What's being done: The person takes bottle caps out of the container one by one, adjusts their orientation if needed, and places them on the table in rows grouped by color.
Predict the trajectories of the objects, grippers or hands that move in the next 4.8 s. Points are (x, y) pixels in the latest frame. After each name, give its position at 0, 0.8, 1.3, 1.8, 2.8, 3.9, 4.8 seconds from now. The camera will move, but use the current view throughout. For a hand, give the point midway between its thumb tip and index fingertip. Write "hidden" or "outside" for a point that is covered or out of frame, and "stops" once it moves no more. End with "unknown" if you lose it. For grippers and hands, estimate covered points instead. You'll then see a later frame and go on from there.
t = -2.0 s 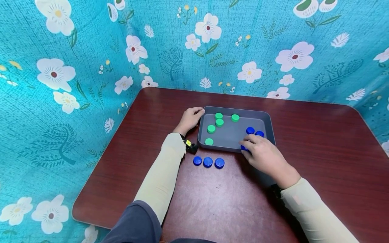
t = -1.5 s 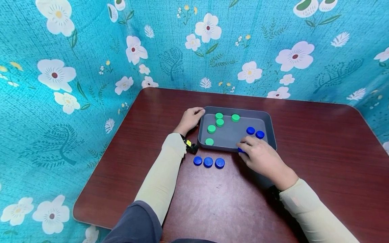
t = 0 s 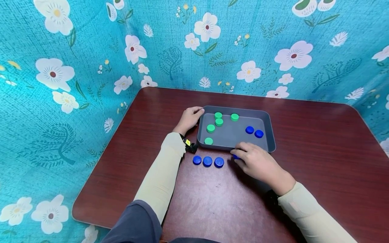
blue bottle cap: (236, 157) (234, 160) (233, 160) (232, 162) (231, 164) stops
right hand: (236, 157) (234, 160) (233, 161) (232, 163) (232, 166) stops

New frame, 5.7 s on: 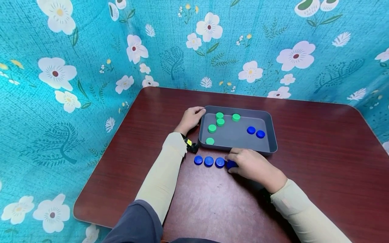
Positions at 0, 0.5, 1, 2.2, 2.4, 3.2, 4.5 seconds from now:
right hand: (231, 167) (233, 164) (237, 160) (247, 141) (249, 139) (249, 135) (252, 132)

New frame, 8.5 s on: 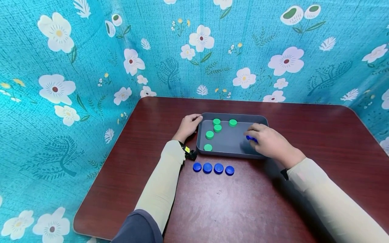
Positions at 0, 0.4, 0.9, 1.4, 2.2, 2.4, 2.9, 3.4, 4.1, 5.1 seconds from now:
blue bottle cap: (250, 138) (250, 141) (250, 146) (250, 151) (249, 159) (248, 160) (247, 163) (244, 166) (241, 167) (241, 170)
right hand: (251, 139) (250, 143) (251, 148) (251, 152) (249, 160) (248, 161) (248, 164) (245, 167) (242, 168) (242, 171)

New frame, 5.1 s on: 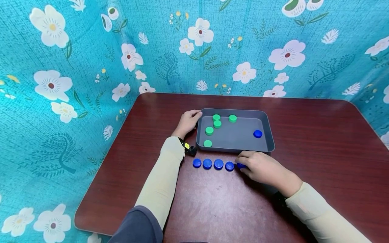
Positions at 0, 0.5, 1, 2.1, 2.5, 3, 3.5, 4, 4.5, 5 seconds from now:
right hand: (242, 167) (243, 168) (242, 168) (243, 168) (243, 164) (246, 159) (249, 153) (249, 148) (247, 143) (247, 139)

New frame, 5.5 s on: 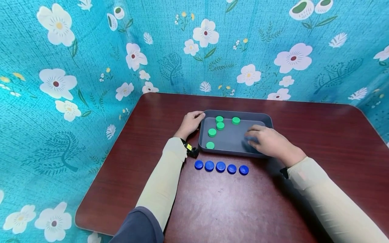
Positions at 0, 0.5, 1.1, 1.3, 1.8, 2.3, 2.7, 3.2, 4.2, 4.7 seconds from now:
right hand: (251, 140) (253, 137) (255, 136) (255, 136) (257, 136) (257, 137) (257, 138) (257, 139) (257, 144) (259, 147)

